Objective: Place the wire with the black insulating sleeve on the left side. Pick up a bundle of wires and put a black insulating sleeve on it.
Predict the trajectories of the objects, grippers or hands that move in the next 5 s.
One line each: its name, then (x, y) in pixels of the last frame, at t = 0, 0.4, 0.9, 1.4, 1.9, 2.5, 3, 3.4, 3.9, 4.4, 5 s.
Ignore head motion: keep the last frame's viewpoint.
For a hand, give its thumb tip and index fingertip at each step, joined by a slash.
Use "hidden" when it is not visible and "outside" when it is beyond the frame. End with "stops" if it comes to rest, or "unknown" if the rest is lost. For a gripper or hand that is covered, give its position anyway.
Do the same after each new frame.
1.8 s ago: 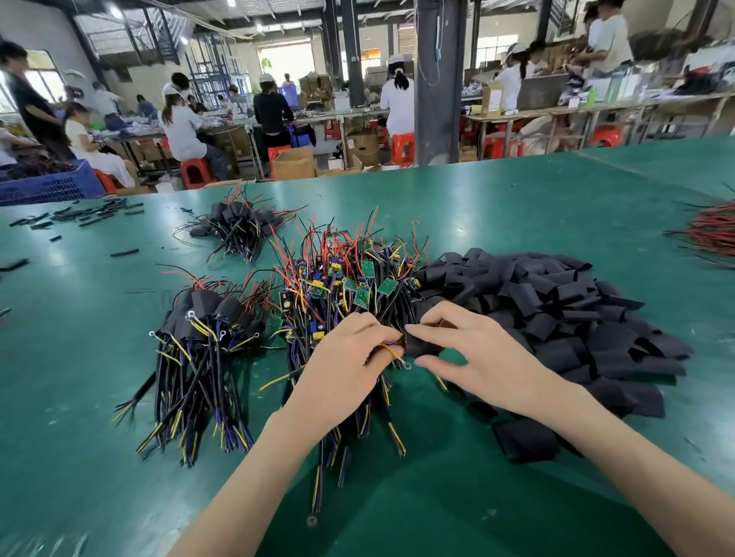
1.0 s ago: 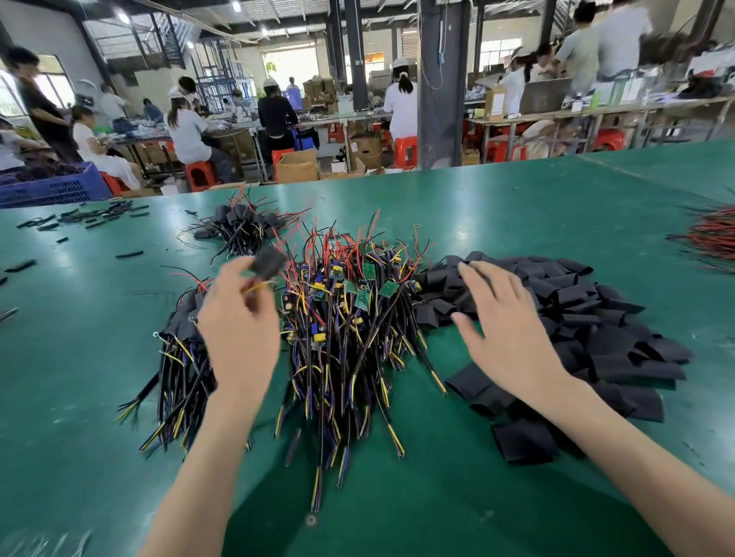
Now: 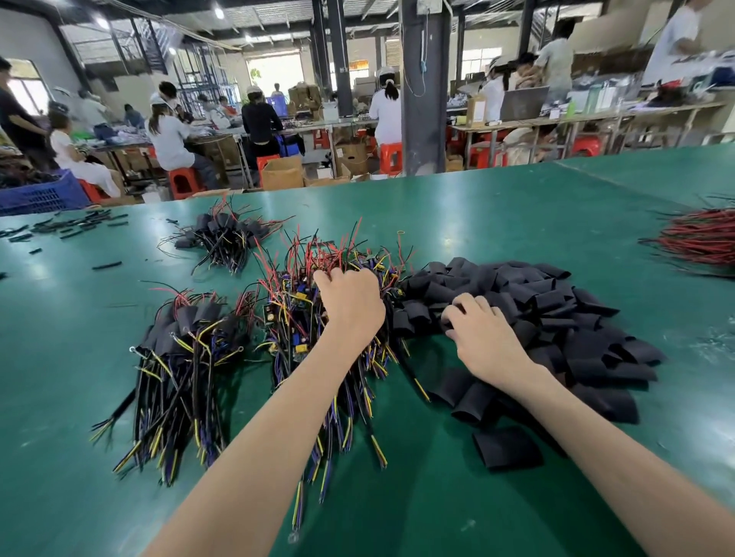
wire bundle with small circuit board: hidden (341, 255) (331, 291) (335, 311) (343, 321) (348, 329) (364, 339) (372, 344) (375, 341) (376, 341) (378, 348)
black insulating sleeve: hidden hidden (444, 309) (437, 311) (434, 314) (448, 303) (404, 329) (398, 341) (401, 341) (402, 344) (406, 348)
left hand: (370, 294)/(364, 292) (338, 208)/(343, 219) (320, 308)/(330, 296) (333, 312)/(331, 327) (342, 320)/(339, 335) (350, 325)/(349, 340) (362, 352)/(378, 318) (381, 354)/(376, 330) (380, 348)/(375, 328) (382, 348)/(375, 331) (388, 354)/(382, 336)
right hand: (449, 327)/(445, 317) (445, 330)/(444, 312) (449, 317)/(444, 298) (442, 328)/(433, 302) (435, 329)/(430, 303) (442, 315)/(440, 295) (413, 348)/(412, 321) (413, 367)/(399, 334) (408, 358)/(395, 330) (402, 364)/(394, 334) (399, 358)/(390, 331)

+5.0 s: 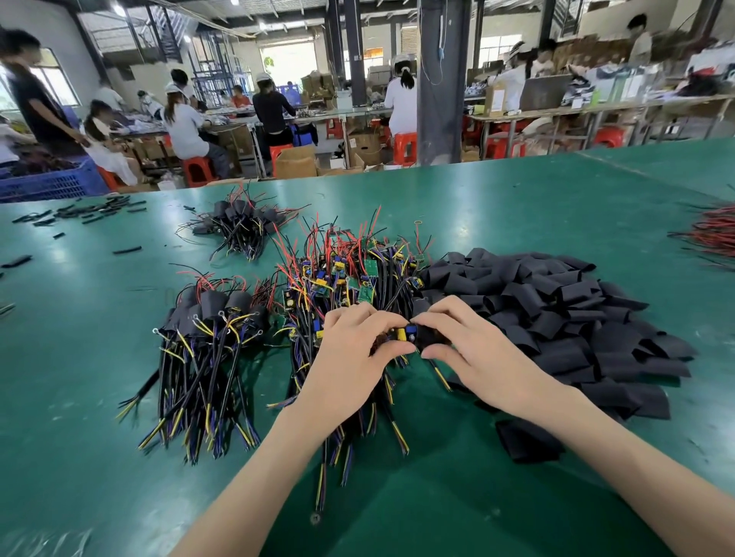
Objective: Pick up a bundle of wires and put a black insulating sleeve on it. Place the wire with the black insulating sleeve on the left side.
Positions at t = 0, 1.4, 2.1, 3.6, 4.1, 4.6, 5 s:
wire bundle with small circuit board: (401, 334) (399, 335) (400, 331) (403, 340) (362, 290) hidden hidden
black insulating sleeve: (428, 335) (431, 337) (431, 334) (428, 341) (377, 287) hidden hidden
left hand: (411, 341)/(404, 322) (410, 339)/(406, 319) (403, 334)/(402, 318) (407, 345)/(404, 341) (354, 295)/(354, 296) (237, 304)/(225, 298) (369, 292)/(357, 277)
right hand: (421, 345)/(413, 317) (420, 349)/(412, 321) (420, 349)/(414, 318) (420, 352)/(408, 323) (432, 330)/(432, 282) (493, 319)/(466, 294) (451, 329)/(442, 294)

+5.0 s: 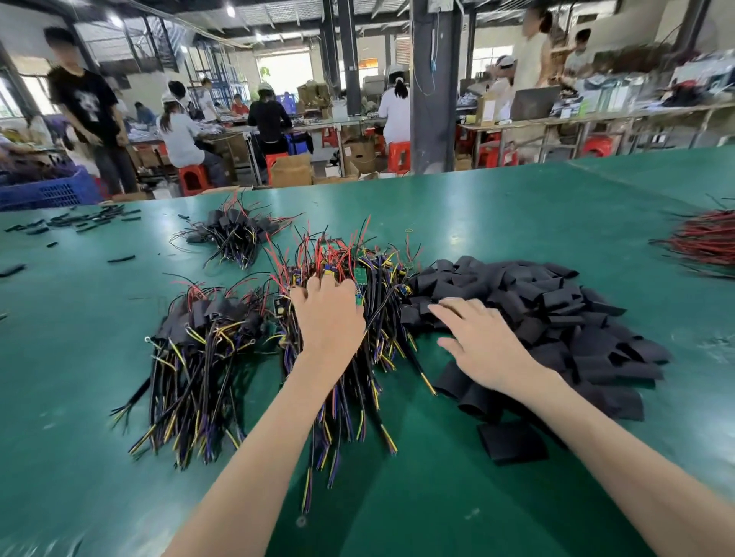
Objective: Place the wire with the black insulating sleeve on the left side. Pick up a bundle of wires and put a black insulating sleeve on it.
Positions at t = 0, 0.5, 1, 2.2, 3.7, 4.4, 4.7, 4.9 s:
wire bundle with small circuit board: hidden (341, 267) (323, 214) (340, 319) (357, 346) (362, 352) (356, 353) (353, 333)
black insulating sleeve: hidden hidden hidden (451, 320) (417, 337) (429, 338) (453, 315) (449, 322)
left hand: (358, 300)/(347, 285) (346, 261)/(332, 245) (321, 203)/(330, 180) (346, 314)/(360, 316) (382, 344)/(394, 336) (401, 359)/(390, 322) (366, 363)/(354, 348) (362, 343)/(352, 330)
right hand: (438, 335)/(429, 302) (418, 346)/(411, 324) (431, 345)/(417, 319) (429, 330)/(423, 304) (416, 356)/(402, 309) (418, 341)/(408, 319) (440, 320)/(442, 299) (435, 334)/(428, 301)

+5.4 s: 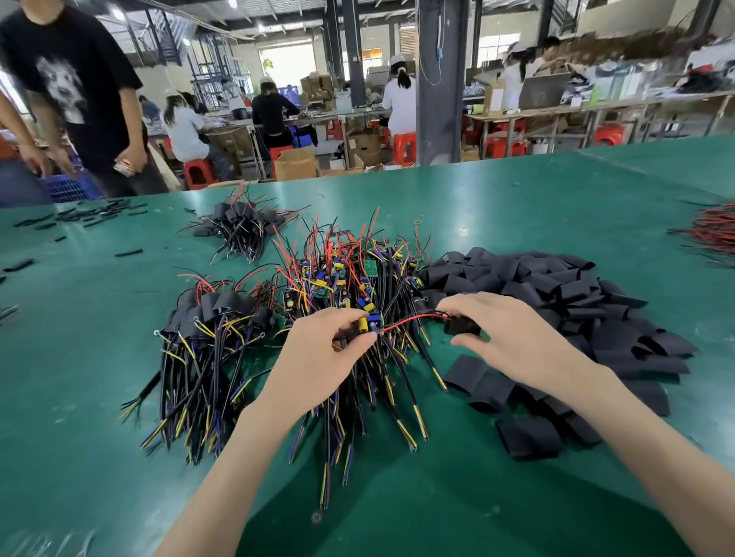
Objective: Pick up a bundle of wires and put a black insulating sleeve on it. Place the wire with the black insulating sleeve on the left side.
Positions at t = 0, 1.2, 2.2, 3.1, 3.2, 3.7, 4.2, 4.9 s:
wire bundle with small circuit board: (365, 324) (370, 320) (400, 331) (400, 340) (399, 340) (395, 346) (276, 281) hidden
black insulating sleeve: (459, 324) (448, 315) (430, 332) (427, 336) (425, 335) (416, 345) (288, 268) hidden
left hand: (373, 332)/(373, 315) (373, 324)/(376, 306) (396, 338)/(405, 321) (394, 341)/(401, 303) (387, 339)/(391, 310) (395, 348)/(381, 324) (275, 284)/(267, 266) (358, 270)/(343, 292)
right hand: (452, 337)/(434, 306) (437, 330)/(423, 276) (419, 347)/(417, 318) (416, 354)/(410, 323) (417, 352)/(411, 322) (414, 360)/(405, 329) (451, 311)/(457, 271) (449, 326)/(437, 300)

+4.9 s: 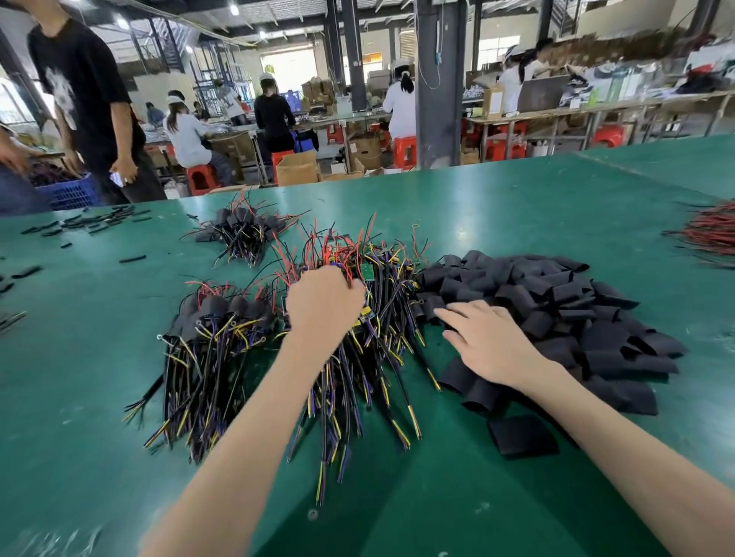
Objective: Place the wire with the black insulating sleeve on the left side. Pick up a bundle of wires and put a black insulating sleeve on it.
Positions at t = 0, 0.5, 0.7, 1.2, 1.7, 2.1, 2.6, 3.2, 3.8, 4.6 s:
wire bundle with small circuit board: hidden (363, 293) (355, 267) (328, 274) (343, 313) (350, 321) (353, 328) (356, 332) (383, 344) (387, 333)
black insulating sleeve: hidden hidden hidden hidden (453, 312) (447, 317) (449, 313) (437, 324) (422, 334) (426, 331)
left hand: (354, 275)/(339, 296) (365, 277)/(364, 288) (352, 245)/(353, 238) (330, 263)/(338, 249) (351, 313)/(361, 302) (342, 329)/(372, 294) (366, 318)/(381, 302) (386, 319)/(396, 319) (402, 345)/(403, 310) (392, 344)/(398, 309)
right hand: (443, 329)/(433, 303) (456, 329)/(460, 305) (457, 327)/(457, 309) (469, 320)/(455, 284) (441, 323)/(437, 280) (431, 333)/(427, 284) (434, 329)/(436, 285) (426, 341)/(423, 286) (417, 344)/(402, 315) (418, 348)/(416, 319)

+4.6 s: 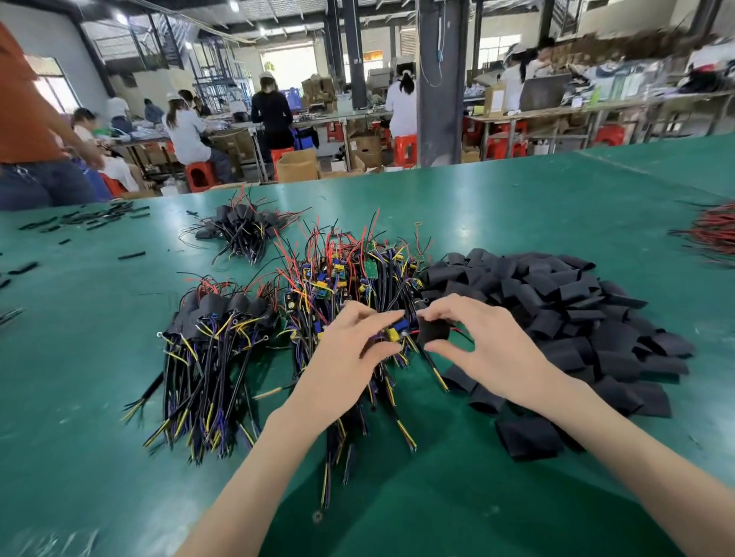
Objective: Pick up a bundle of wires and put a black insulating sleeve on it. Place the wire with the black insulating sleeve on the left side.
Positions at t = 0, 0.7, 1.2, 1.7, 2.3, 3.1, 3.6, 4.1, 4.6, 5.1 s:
wire bundle with small circuit board: (393, 332) (402, 343) (405, 341) (403, 343) (404, 347) (392, 353) (223, 299) hidden hidden hidden
black insulating sleeve: (433, 330) (426, 345) (428, 340) (432, 339) (432, 343) (418, 352) (223, 278) hidden hidden hidden
left hand: (398, 343)/(404, 307) (404, 355)/(405, 328) (406, 350)/(405, 317) (397, 344)/(399, 346) (400, 345)/(398, 362) (400, 353)/(400, 361) (228, 315)/(212, 280) (327, 268)/(333, 258) (400, 260)/(396, 258) (325, 324)/(317, 301)
right hand: (425, 347)/(422, 317) (426, 356)/(444, 349) (432, 353)/(452, 346) (420, 358)/(413, 319) (423, 362)/(413, 331) (410, 370)/(404, 342) (439, 327)/(454, 269) (481, 330)/(488, 300) (495, 314)/(490, 299) (495, 320)/(481, 303)

